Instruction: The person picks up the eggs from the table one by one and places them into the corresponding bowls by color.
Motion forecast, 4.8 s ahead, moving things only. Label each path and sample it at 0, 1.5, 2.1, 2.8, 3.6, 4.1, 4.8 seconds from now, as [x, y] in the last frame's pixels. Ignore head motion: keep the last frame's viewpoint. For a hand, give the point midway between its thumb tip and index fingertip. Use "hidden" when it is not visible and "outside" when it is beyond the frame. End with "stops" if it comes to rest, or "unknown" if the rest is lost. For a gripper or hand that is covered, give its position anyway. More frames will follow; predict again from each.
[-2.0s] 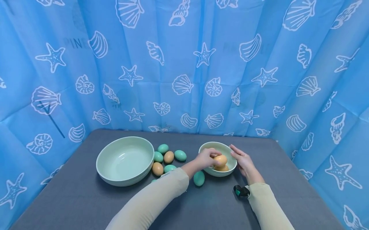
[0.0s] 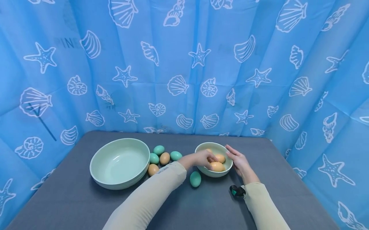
left hand: [219, 166] [216, 160] [196, 152] [174, 154] [171, 157] [172, 155] [175, 150]

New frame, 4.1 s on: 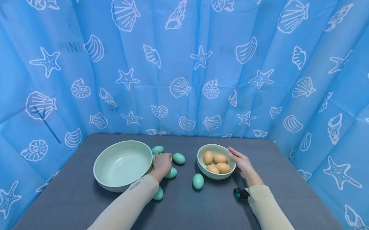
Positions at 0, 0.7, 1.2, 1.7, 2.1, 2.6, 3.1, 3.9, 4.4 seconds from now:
brown egg: [170, 158] [172, 155] [174, 154] [176, 155] [178, 155] [185, 157] [191, 158] [204, 158] [211, 159]
left hand: [174, 157] [177, 152] [178, 151] [181, 152] [183, 153] [189, 154] [195, 156] [208, 156] [216, 156]

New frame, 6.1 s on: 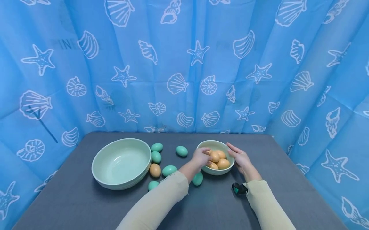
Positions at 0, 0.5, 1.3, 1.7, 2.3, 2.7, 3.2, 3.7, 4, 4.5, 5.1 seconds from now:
left hand: [215, 154] [209, 152] [182, 158] [172, 165] [163, 169] [165, 168] [165, 165] [166, 167] stops

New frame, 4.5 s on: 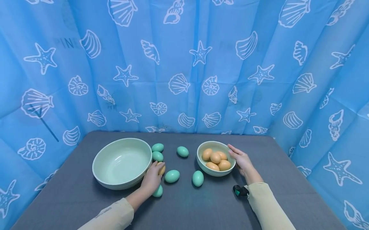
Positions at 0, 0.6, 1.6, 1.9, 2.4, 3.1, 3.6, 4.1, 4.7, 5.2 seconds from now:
brown egg: [161, 169] [163, 168] [176, 163] [181, 162] [189, 161] [197, 160] [205, 158] [210, 161] [211, 162] [208, 161]
left hand: [167, 168] [169, 167] [183, 162] [188, 161] [195, 160] [203, 158] [211, 157] [216, 159] [217, 160] [213, 159]

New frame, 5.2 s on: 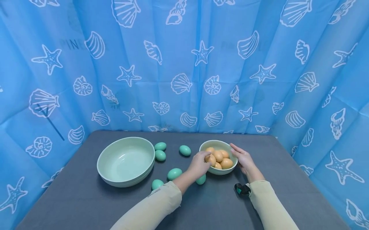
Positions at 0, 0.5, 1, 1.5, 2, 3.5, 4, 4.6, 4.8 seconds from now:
green egg: [201, 178] [201, 178] [201, 178] [201, 178] [201, 178] [201, 178] [195, 176] [189, 167] [185, 164]
left hand: [215, 158] [211, 157] [185, 151] [137, 147] [106, 145] unknown
right hand: [235, 147] [234, 147] [239, 144] [239, 140] [227, 155] [198, 178] [195, 176] [188, 165] [185, 162]

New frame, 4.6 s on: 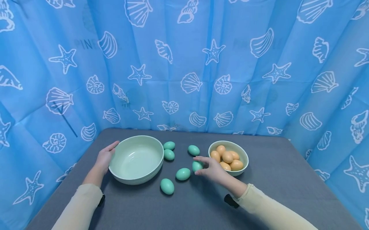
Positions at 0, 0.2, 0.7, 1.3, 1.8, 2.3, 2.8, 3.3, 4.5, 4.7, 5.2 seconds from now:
green egg: [198, 167] [194, 164] [186, 159] [170, 153] [162, 148] [150, 148] [148, 150] [141, 154] [139, 166] [138, 168] [136, 170]
right hand: [197, 166] [194, 162] [186, 158] [172, 151] [162, 146] [152, 146] [149, 148] [142, 153] [139, 168] [140, 167] [142, 161]

